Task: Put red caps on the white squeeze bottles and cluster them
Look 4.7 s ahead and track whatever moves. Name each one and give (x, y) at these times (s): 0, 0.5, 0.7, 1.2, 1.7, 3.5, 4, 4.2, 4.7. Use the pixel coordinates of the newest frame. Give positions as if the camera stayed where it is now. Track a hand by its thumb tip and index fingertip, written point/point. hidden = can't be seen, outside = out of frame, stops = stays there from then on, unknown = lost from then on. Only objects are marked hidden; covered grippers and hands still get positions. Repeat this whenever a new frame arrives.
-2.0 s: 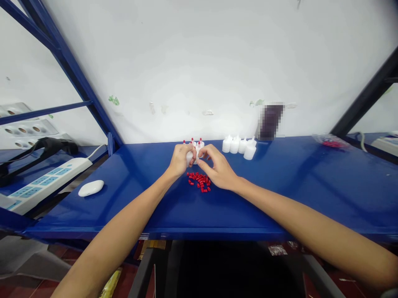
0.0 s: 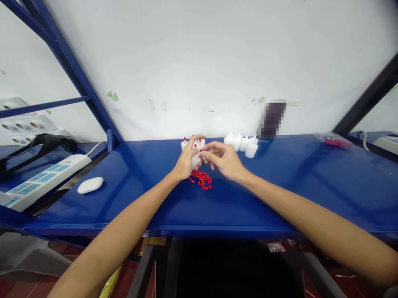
white squeeze bottle: (196, 160) (196, 162) (195, 159) (195, 158) (202, 156) (194, 157) (203, 155) stops
small red cap: (201, 151) hidden hidden hidden (221, 175) (197, 150) (204, 148) stops
left hand: (198, 148)/(205, 139) (204, 149)/(208, 144) (201, 153)/(204, 142) (198, 153)/(203, 150) (199, 153)/(203, 154) (195, 143)/(200, 137) (195, 146)/(199, 156) (194, 146)/(199, 155) (182, 146)/(187, 145)
right hand: (201, 153)/(201, 152) (199, 155)/(199, 154) (198, 157)/(200, 157) (201, 160)/(197, 159) (214, 161)/(217, 161) (200, 165)/(189, 153) (208, 160)/(199, 152) (208, 161)/(199, 151) (202, 168)/(195, 170)

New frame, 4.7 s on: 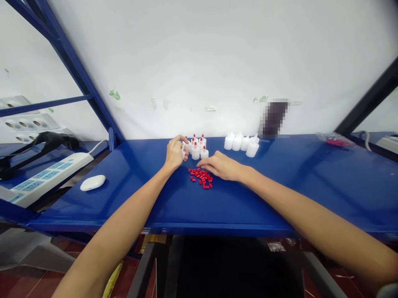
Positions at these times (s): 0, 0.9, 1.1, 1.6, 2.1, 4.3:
white squeeze bottle: (185, 151) (188, 153) (192, 154) (193, 155) (189, 152) (189, 149)
left hand: (183, 145)/(188, 144) (189, 146)/(192, 149) (193, 149)/(196, 151) (200, 153)/(204, 152) (192, 148)/(188, 143) (188, 142)/(192, 149)
right hand: (203, 167)/(197, 169) (205, 158)/(203, 159) (202, 151)/(203, 151) (201, 153)/(199, 153) (198, 167)/(191, 162) (212, 153)/(208, 141)

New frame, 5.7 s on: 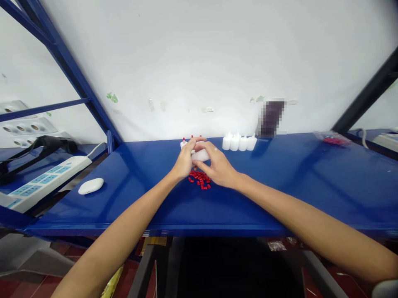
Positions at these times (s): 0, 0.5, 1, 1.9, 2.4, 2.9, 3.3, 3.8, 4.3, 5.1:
white squeeze bottle: (200, 155) (201, 153) (193, 152) (194, 155) (195, 155) (194, 155) (187, 150) (192, 154) (198, 160) (199, 160)
left hand: (195, 139)/(206, 141) (203, 142)/(207, 138) (192, 144)/(193, 151) (196, 149)/(198, 157) (195, 151)/(199, 158) (197, 149)/(194, 162) (196, 144)/(189, 159) (193, 140)/(195, 159) (181, 136)/(186, 148) (189, 142)/(192, 154)
right hand: (197, 161)/(193, 152) (198, 163)/(196, 138) (207, 165)/(200, 165) (214, 162)/(207, 164) (210, 153)/(203, 145) (200, 156)/(201, 152) (204, 156)/(217, 164) (200, 165)/(189, 152) (205, 165)/(197, 160) (199, 170)/(193, 172)

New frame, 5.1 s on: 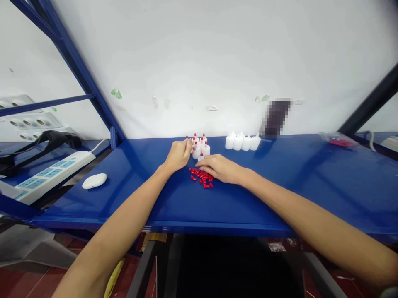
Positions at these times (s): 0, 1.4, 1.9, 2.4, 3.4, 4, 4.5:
left hand: (191, 140)/(194, 152) (197, 145)/(197, 162) (202, 148)/(198, 165) (196, 144)/(194, 158) (193, 139)/(197, 145) (194, 141)/(197, 147) (198, 145)/(198, 154)
right hand: (201, 168)/(195, 170) (203, 154)/(202, 159) (201, 154)/(203, 153) (202, 161)/(199, 159) (204, 164)/(196, 150) (206, 159)/(199, 155) (209, 160)/(205, 160)

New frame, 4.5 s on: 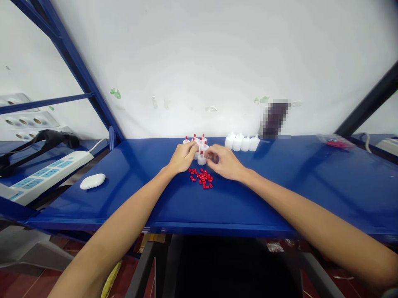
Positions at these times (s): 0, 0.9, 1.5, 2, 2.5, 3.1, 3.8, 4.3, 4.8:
white squeeze bottle: (229, 142) (229, 142) (229, 142) (229, 142) (229, 142) (229, 142) (229, 142) (223, 147) (217, 150)
left hand: (197, 145)/(198, 155) (197, 145)/(198, 157) (197, 152)/(200, 148) (193, 150)/(194, 143) (192, 140)/(195, 136) (187, 137)/(191, 137) (188, 136)/(196, 144) (189, 139)/(193, 143) (194, 140)/(197, 146)
right hand: (208, 161)/(204, 160) (203, 167)/(201, 170) (201, 156)/(197, 153) (201, 160)/(199, 157) (200, 162)/(190, 149) (204, 159)/(198, 153) (209, 151)/(205, 142) (221, 150)/(219, 141) (218, 156)/(212, 145)

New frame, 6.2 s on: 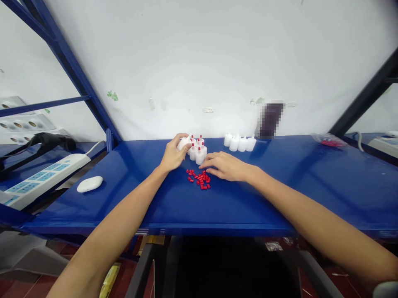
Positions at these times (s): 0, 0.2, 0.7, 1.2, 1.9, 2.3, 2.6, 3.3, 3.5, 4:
white squeeze bottle: (184, 144) (187, 145) (194, 151) (196, 152) (187, 149) (212, 151) (207, 158) hidden hidden hidden
left hand: (192, 144)/(189, 138) (196, 146)/(192, 139) (201, 153)/(200, 147) (201, 153)/(202, 154) (193, 141)/(188, 157) (199, 146)/(191, 162) (202, 156)/(202, 165) (199, 149)/(201, 158) (198, 147)/(202, 159) (201, 147)/(194, 165)
right hand: (209, 170)/(200, 171) (207, 171)/(203, 174) (211, 147)/(207, 145) (206, 151)/(203, 149) (201, 167)/(185, 154) (213, 153)/(206, 151) (211, 162)/(205, 162) (205, 174)/(202, 177) (203, 165)/(201, 166) (202, 159)/(201, 157)

